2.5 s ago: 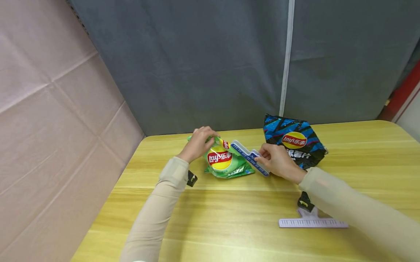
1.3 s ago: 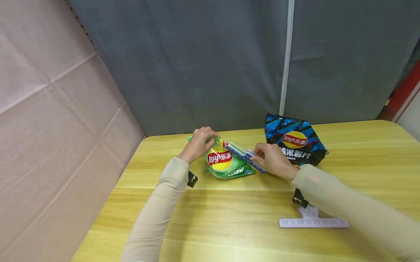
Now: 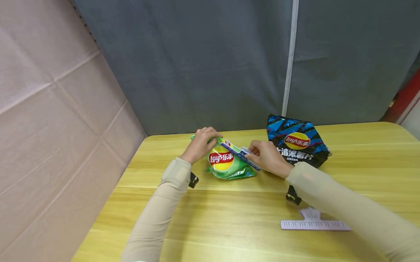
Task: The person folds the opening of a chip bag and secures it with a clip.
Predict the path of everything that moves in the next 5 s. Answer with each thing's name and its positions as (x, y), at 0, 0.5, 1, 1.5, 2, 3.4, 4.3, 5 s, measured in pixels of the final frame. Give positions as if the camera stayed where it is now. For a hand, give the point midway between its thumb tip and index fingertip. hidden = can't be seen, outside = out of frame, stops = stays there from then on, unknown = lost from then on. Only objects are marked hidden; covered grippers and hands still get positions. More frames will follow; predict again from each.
left hand: (221, 138) (221, 138) (220, 137) (219, 137) (218, 137) (214, 137) (210, 134) (210, 135)

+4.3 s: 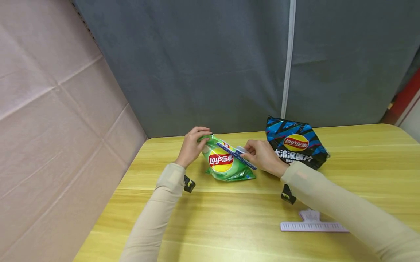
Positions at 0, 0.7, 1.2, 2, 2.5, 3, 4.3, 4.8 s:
right hand: (243, 155) (243, 155) (241, 154) (236, 151) stops

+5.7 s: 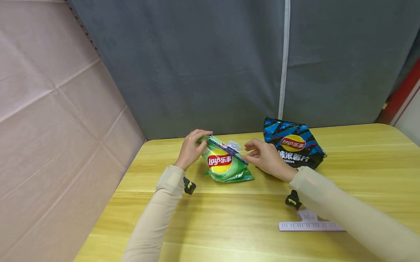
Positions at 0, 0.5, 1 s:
left hand: (209, 136) (212, 134) (225, 135)
right hand: (244, 153) (252, 156) (264, 158)

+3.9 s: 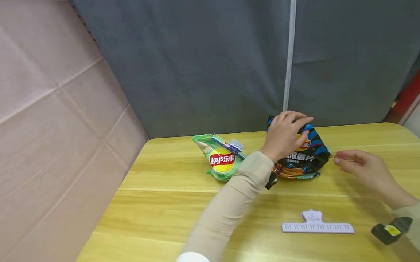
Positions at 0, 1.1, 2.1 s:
right hand: (339, 158) (329, 156) (325, 158)

